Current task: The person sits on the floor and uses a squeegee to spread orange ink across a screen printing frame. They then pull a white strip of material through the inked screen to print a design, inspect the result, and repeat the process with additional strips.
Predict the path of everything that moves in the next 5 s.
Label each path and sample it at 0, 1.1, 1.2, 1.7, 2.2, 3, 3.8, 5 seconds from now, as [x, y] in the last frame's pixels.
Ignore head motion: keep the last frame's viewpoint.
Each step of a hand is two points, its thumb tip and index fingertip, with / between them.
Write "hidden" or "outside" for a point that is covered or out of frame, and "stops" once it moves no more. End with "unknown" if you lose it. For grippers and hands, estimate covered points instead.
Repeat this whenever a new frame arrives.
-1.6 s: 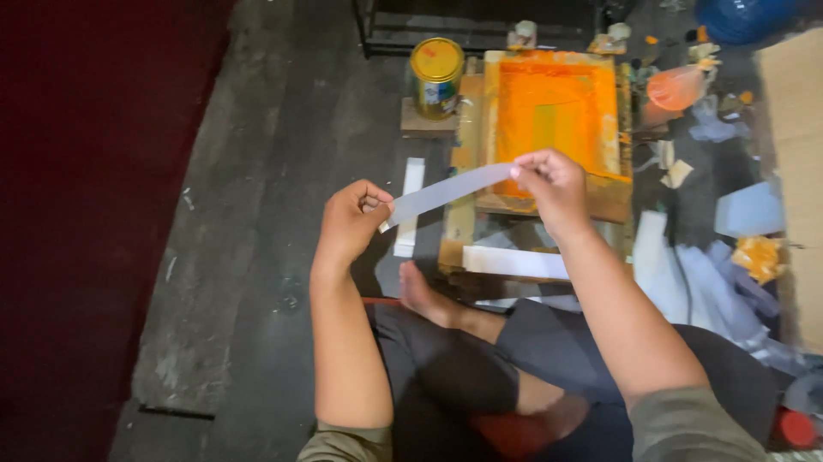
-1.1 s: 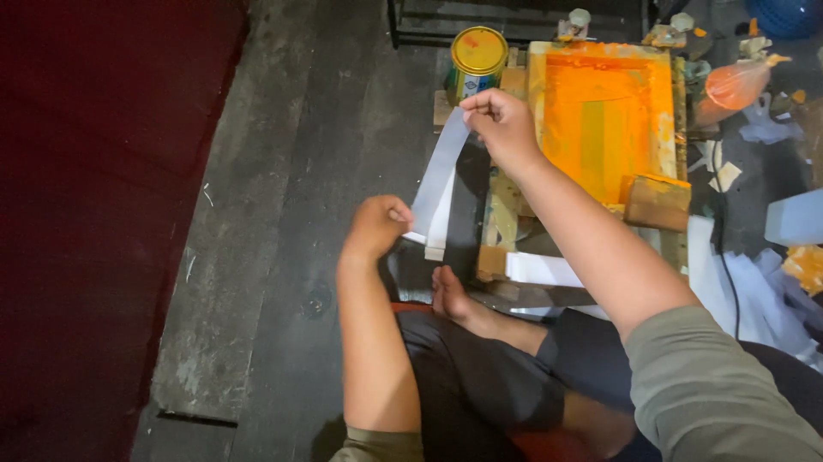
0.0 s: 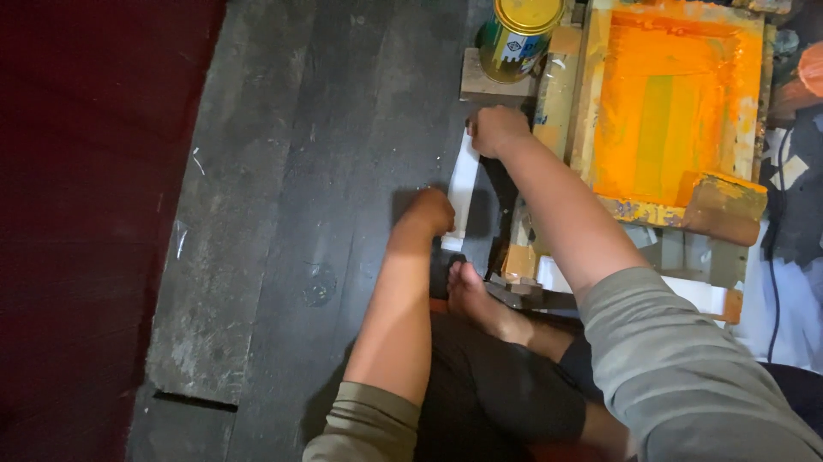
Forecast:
translucent white strip: [463, 180] [467, 185] [469, 181] [492, 211] [586, 233] stops
stack of white strips: [688, 295] [688, 295] [688, 295] [688, 295] [638, 293] [619, 285] [656, 301] [723, 331]
left hand: [449, 223]/[447, 224] [463, 242]/[449, 250] [460, 231]/[445, 241] [476, 200]/[461, 185] [605, 297]/[612, 251] [592, 305]/[591, 265] [617, 306]/[616, 273] [665, 283]/[652, 227]
right hand: [475, 134]/[483, 140] [472, 135]/[471, 117] [468, 131]/[464, 110] [607, 284]/[590, 259] [731, 325]/[727, 285] [675, 317]/[667, 282] [697, 320]/[683, 288] [706, 274]/[695, 270]

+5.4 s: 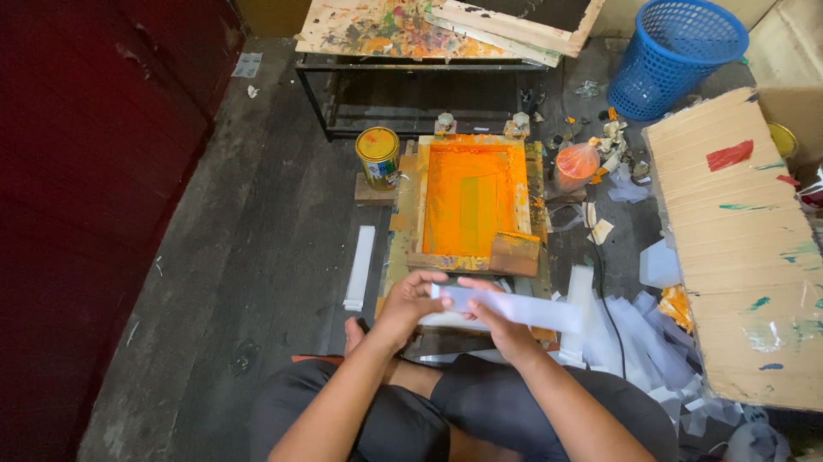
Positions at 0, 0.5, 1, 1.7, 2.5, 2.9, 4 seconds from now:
translucent white strip: [504, 307] [500, 301] [451, 271] [445, 266] [410, 296] [423, 280] [458, 264]
left hand: [452, 305]/[446, 278] [446, 297]/[442, 277] [401, 264]/[395, 254] [394, 259]/[389, 251] [466, 302]/[466, 295] [444, 277]/[427, 278] [396, 263]/[399, 259]
right hand: [468, 303]/[462, 283] [474, 296]/[466, 283] [503, 277]/[496, 268] [506, 276]/[502, 267] [467, 305]/[467, 294] [486, 291]/[486, 279] [522, 280]/[521, 271]

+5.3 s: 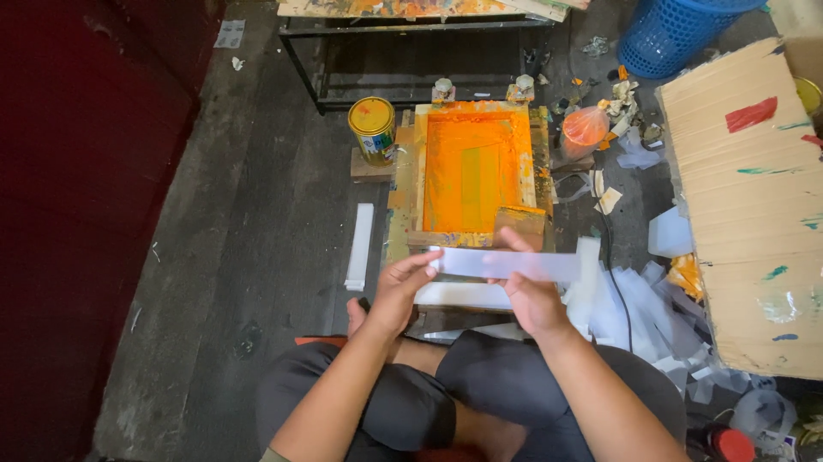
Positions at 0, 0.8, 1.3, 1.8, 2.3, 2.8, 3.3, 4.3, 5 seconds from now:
translucent white strip: [504, 264] [520, 274] [454, 256] [442, 250] [441, 249] [415, 269] [412, 279] [437, 253] [440, 267]
left hand: [436, 269]/[437, 250] [441, 272]/[451, 262] [381, 241]/[393, 238] [377, 238]/[375, 233] [385, 241]/[361, 215] [439, 272]/[451, 243] [459, 286]/[462, 279] [401, 238]/[398, 230] [401, 239]/[402, 238]
right hand: [514, 276]/[507, 232] [497, 267]/[487, 255] [505, 260]/[496, 246] [506, 258]/[500, 243] [508, 257]/[501, 243] [482, 275]/[474, 261] [471, 285]/[466, 272] [488, 269]/[485, 264] [491, 291]/[491, 294]

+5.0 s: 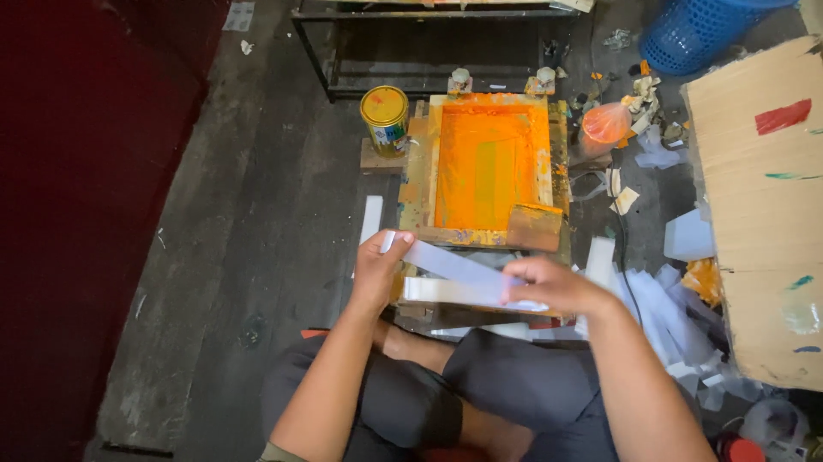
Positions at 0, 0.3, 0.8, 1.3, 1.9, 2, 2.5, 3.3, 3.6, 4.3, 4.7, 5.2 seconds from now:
translucent white strip: [453, 267] [486, 246] [500, 271] [471, 306] [460, 312] [464, 301] [478, 225] [482, 222] [484, 222] [479, 247] [479, 247] hidden
wooden squeegee: [534, 227] [534, 227] [527, 228] [521, 229] [542, 206] [551, 191] [563, 169] [560, 169] [561, 170] [538, 215] [521, 227] [510, 187]
orange-inked screen printing frame: [487, 168] [487, 168] [487, 168] [486, 168] [492, 163] [493, 153] [502, 138] [501, 139] [503, 139] [496, 162] [490, 171] [488, 169]
left hand: [413, 236]/[413, 235] [433, 253]/[433, 246] [490, 328]/[491, 310] [461, 339]/[469, 317] [446, 338]/[455, 314] [455, 322]/[462, 304] [472, 252]/[463, 234] [499, 276]/[480, 243] [498, 274]/[483, 244] [453, 257]/[443, 218] [445, 255]/[441, 239] [426, 227]/[428, 240]
right hand: [505, 293]/[504, 296] [536, 240]/[532, 240] [508, 215]/[510, 216] [511, 251]/[508, 211] [509, 232]/[516, 224] [520, 215]/[519, 211] [536, 193]/[524, 197] [536, 195]/[521, 199] [535, 195]/[522, 198] [513, 238]/[515, 206] [510, 250]/[512, 205] [519, 197]/[499, 186]

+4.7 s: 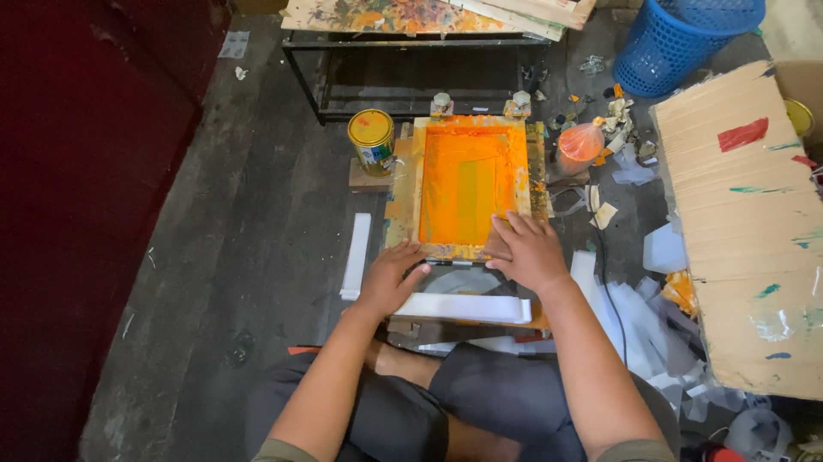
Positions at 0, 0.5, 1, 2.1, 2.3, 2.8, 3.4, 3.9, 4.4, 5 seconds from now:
wooden squeegee: [502, 240] [491, 204] [465, 182] [466, 173] [461, 173] [459, 229] [460, 185] [459, 224] [467, 207] [463, 188]
left hand: [429, 269]/[426, 254] [411, 242]/[414, 255] [406, 234]/[406, 250] [410, 238]/[412, 243] stops
right hand: [493, 263]/[494, 219] [500, 212]/[481, 202] [473, 197]/[455, 171] [466, 174]/[473, 176] [466, 183]/[463, 174] [462, 235]/[464, 239] [463, 197]/[459, 175] [471, 234]/[463, 232] [470, 209]/[471, 212] [468, 203]/[460, 178]

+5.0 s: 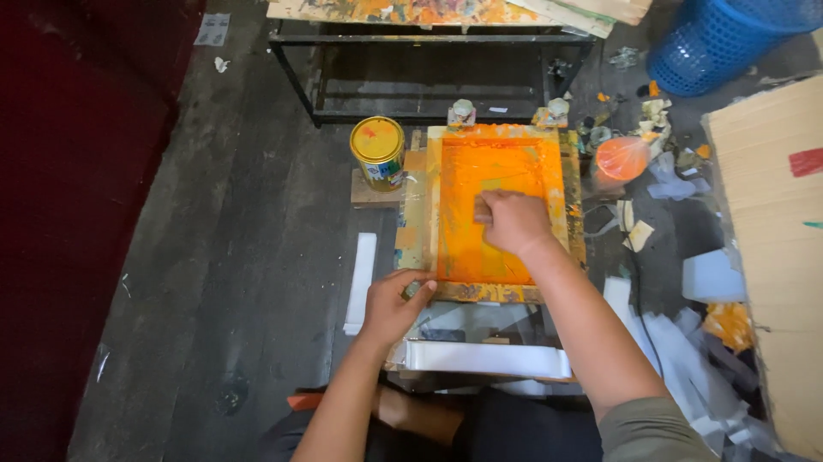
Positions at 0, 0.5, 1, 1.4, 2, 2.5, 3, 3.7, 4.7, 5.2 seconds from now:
wooden squeegee: [485, 209] [492, 264] [487, 205] [486, 243] [493, 215] [487, 222] [494, 247] [489, 213] [487, 195] [492, 281]
right hand: [492, 227]/[481, 197] [503, 271]/[493, 266] [496, 219]/[486, 194] [495, 266]/[487, 225] [497, 220]/[502, 221] [495, 238]/[485, 205] [501, 255]/[506, 253] [495, 232]/[482, 195] [492, 204]/[493, 202] [502, 297]/[489, 280]

